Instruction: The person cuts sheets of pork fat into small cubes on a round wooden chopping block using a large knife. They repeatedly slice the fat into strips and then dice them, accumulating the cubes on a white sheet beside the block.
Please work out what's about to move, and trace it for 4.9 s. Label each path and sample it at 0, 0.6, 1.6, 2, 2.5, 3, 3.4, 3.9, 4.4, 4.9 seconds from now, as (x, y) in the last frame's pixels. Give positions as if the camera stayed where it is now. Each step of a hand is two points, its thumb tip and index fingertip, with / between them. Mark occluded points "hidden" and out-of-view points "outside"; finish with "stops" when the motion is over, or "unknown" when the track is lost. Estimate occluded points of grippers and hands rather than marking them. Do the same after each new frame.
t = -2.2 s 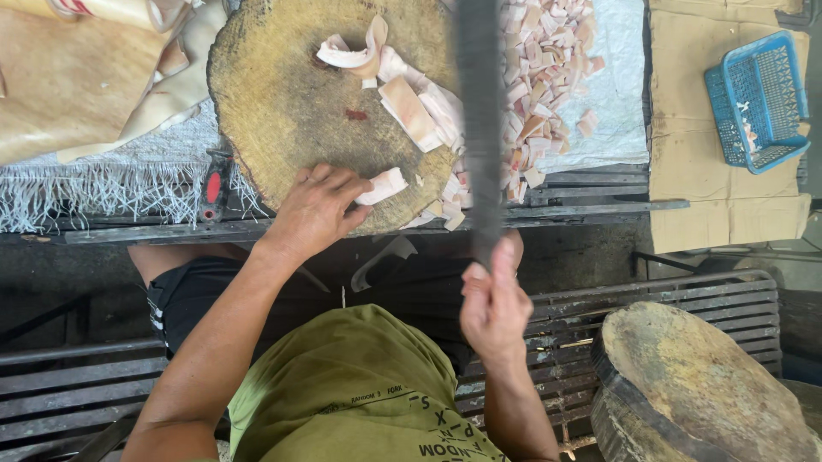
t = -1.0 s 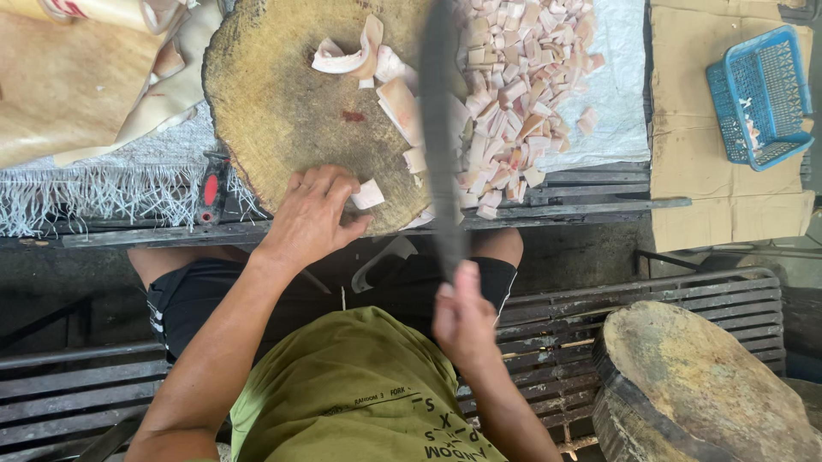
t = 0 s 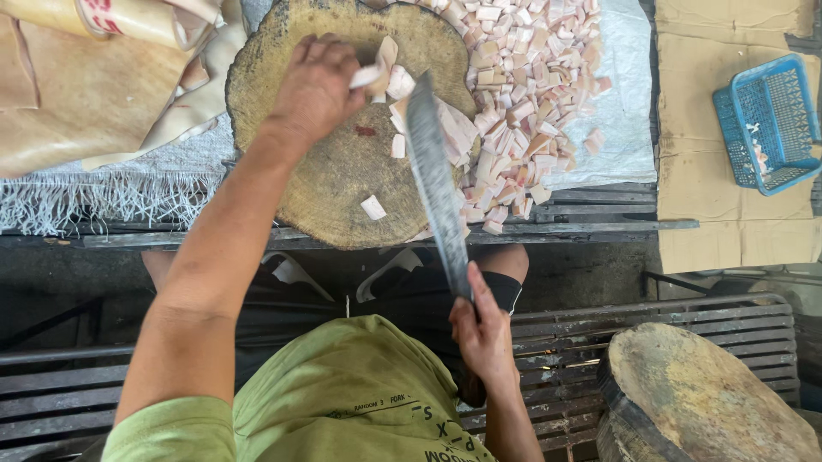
large knife: (437, 186) (420, 168) (435, 148) (393, 168) (391, 168) (382, 170) (391, 197) (525, 154) (407, 170) (488, 155)
curled fat strip: (372, 73) (386, 174) (365, 202) (364, 203) (361, 202) (360, 199) (363, 196) (359, 196) (358, 203) hidden
left hand: (360, 87)/(346, 69) (347, 204)/(363, 185) (322, 234)/(333, 209) (318, 233)/(338, 211) (323, 231)/(342, 211) (328, 227)/(348, 208) (334, 224)/(351, 208) (336, 226)/(345, 208) (344, 226)/(355, 207) (388, 162)/(396, 143)
right hand: (461, 303)/(472, 263) (456, 276)/(462, 241) (463, 283)/(482, 247) (438, 285)/(443, 246) (437, 284)/(443, 247) (434, 286)/(436, 249) (433, 285)/(439, 253) (460, 287)/(472, 272) (443, 279)/(448, 239) (481, 270)/(499, 234)

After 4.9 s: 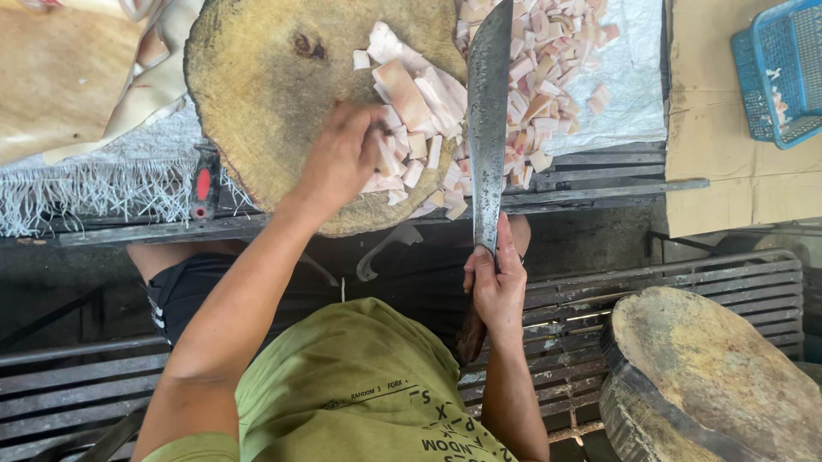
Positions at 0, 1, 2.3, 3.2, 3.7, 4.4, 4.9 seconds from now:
large knife: (487, 128) (361, 190) (436, 123) (461, 129) (430, 138) (491, 134) (344, 197)
fat strip with tan rind: (403, 96) (275, 115) (349, 192) (343, 192) (352, 187) stops
wide pale fat strip: (433, 103) (433, 103) (433, 103) (433, 103) (433, 103) (416, 102) (229, 75)
left hand: (378, 140)/(386, 119) (282, 135)/(273, 109) (328, 227)/(335, 204) (338, 219)/(333, 198) (344, 168)/(357, 146) (419, 116)/(410, 86) (242, 65)/(233, 46)
right hand: (482, 252)/(500, 213) (433, 301)/(433, 258) (435, 274)/(447, 238) (454, 293)/(478, 263) (457, 262)/(467, 216) (485, 249)/(503, 210) (425, 306)/(425, 265)

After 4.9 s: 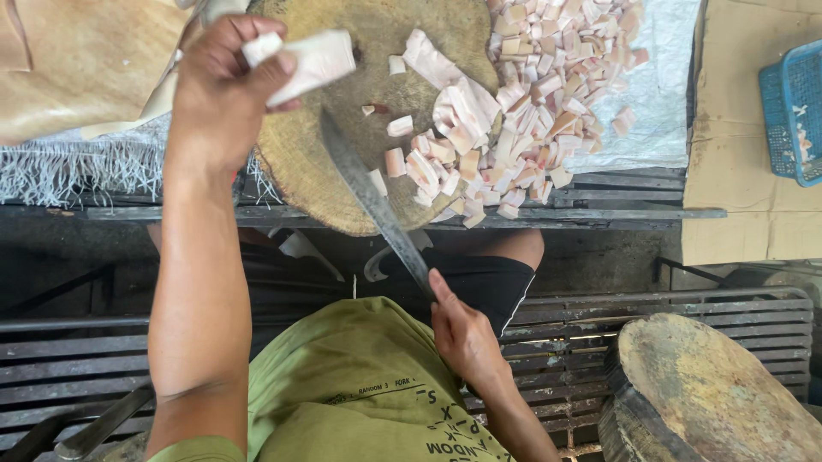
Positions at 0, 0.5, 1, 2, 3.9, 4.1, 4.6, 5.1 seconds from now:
large knife: (369, 195) (419, 135) (387, 155) (369, 164) (357, 198) (402, 169) (430, 128) (409, 154)
wide pale fat strip: (306, 64) (369, 183) (366, 190) (356, 191) hidden hidden hidden hidden
long pale fat strip: (430, 59) (430, 59) (430, 59) (430, 59) hidden (333, 79) (364, 191) (357, 194)
left hand: (289, 58)/(282, 39) (339, 197)/(348, 173) (324, 219)/(342, 196) (337, 215)/(350, 193) unknown
right hand: (439, 310)/(443, 269) (452, 257)/(462, 217) (438, 281)/(442, 242) (427, 285)/(428, 247) (435, 308)/(436, 270) (448, 276)/(452, 238) (462, 263)/(476, 227) (453, 276)/(462, 237)

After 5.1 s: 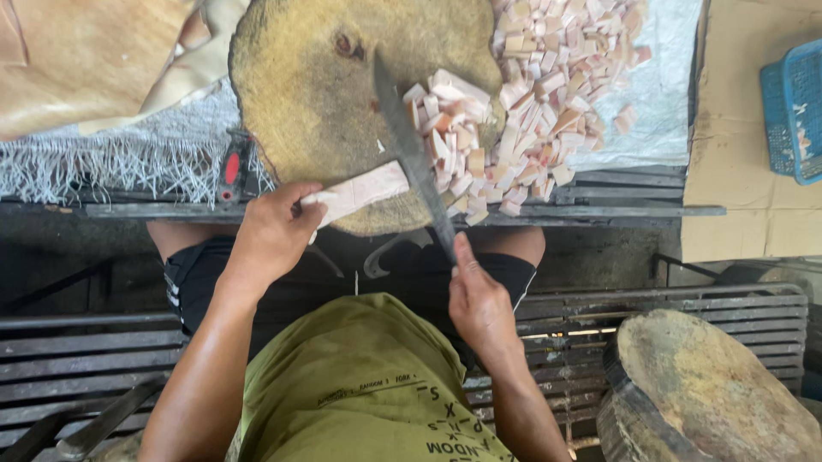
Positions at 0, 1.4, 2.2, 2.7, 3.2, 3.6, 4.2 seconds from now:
large knife: (411, 151) (382, 154) (465, 122) (440, 136) (460, 135) (529, 141) (384, 188)
long pale fat strip: (360, 193) (365, 194) (362, 195) (365, 195) (374, 203) hidden hidden
narrow pink fat strip: (460, 92) (460, 92) (460, 92) (460, 92) (460, 92) (484, 98) (277, 38)
left hand: (322, 209)/(316, 188) (343, 205)/(343, 184) (351, 194)/(343, 188) (354, 195)/(343, 185) (373, 168)/(375, 151) (456, 103)/(463, 70) (267, 52)/(255, 31)
right hand: (456, 273)/(465, 234) (439, 276)/(447, 242) (473, 289)/(495, 260) (465, 298)/(483, 267) (470, 274)/(490, 234) (506, 265)/(530, 230) (449, 309)/(455, 268)

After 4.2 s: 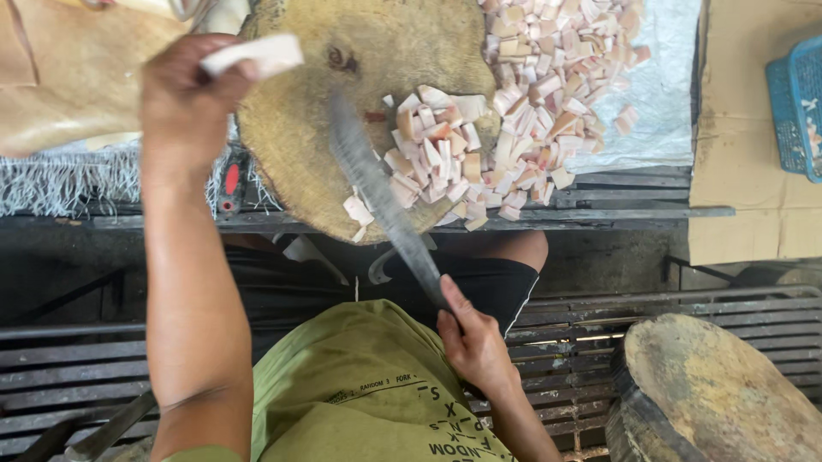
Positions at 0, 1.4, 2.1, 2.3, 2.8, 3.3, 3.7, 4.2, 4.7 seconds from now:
large knife: (379, 195) (375, 164) (397, 148) (442, 141) (440, 142) (556, 126) (537, 133) (391, 195) (416, 129)
narrow pink fat strip: (254, 55) (354, 202) (345, 201) (344, 202) hidden hidden hidden hidden hidden
irregular fat scrap: (465, 107) (465, 107) (465, 107) (465, 107) (465, 107) (465, 107) (491, 85) (326, 106) (366, 187)
left hand: (258, 64)/(247, 44) (351, 218)/(347, 196) (356, 215)/(349, 194) (358, 221)/(338, 191) (375, 171)/(393, 146) (454, 85)/(481, 68) (469, 99)/(468, 71) (322, 112)/(329, 96) (328, 195)/(349, 172)
right hand: (445, 316)/(450, 275) (436, 286)/(441, 248) (447, 296)/(457, 261) (438, 298)/(449, 263) (469, 270)/(479, 227) (519, 255)/(546, 218) (509, 259)/(535, 223) (455, 298)/(457, 263) (449, 256)/(458, 218)

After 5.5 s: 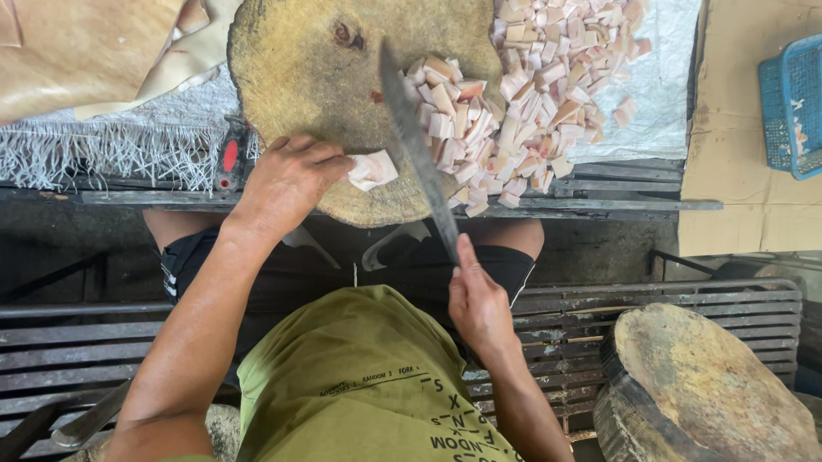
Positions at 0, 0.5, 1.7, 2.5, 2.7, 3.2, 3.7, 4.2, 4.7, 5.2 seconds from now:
large knife: (414, 144) (397, 148) (387, 156) (522, 74) (440, 72) (386, 77) stops
pile of pork fat cubes: (556, 87) (556, 87) (556, 87) (556, 87) (556, 87) (556, 87) (567, 93) (580, 49) (575, 65) outside
left hand: (327, 180)/(347, 168) (327, 183)/(350, 169) (349, 194)/(352, 175) (444, 185)/(450, 139) (456, 207)/(455, 163) (452, 220)/(489, 170) (490, 186)/(519, 147) (518, 108)/(566, 64) (543, 65)/(581, 21) (335, 58)/(321, 0)
right hand: (458, 275)/(469, 237) (447, 273)/(454, 235) (443, 276)/(450, 236) (514, 188)/(529, 153) (454, 181)/(463, 144) (453, 226)/(504, 196) (453, 197)/(496, 171) (516, 108)/(558, 84) (614, 22)/(646, 1) (342, 35)/outside

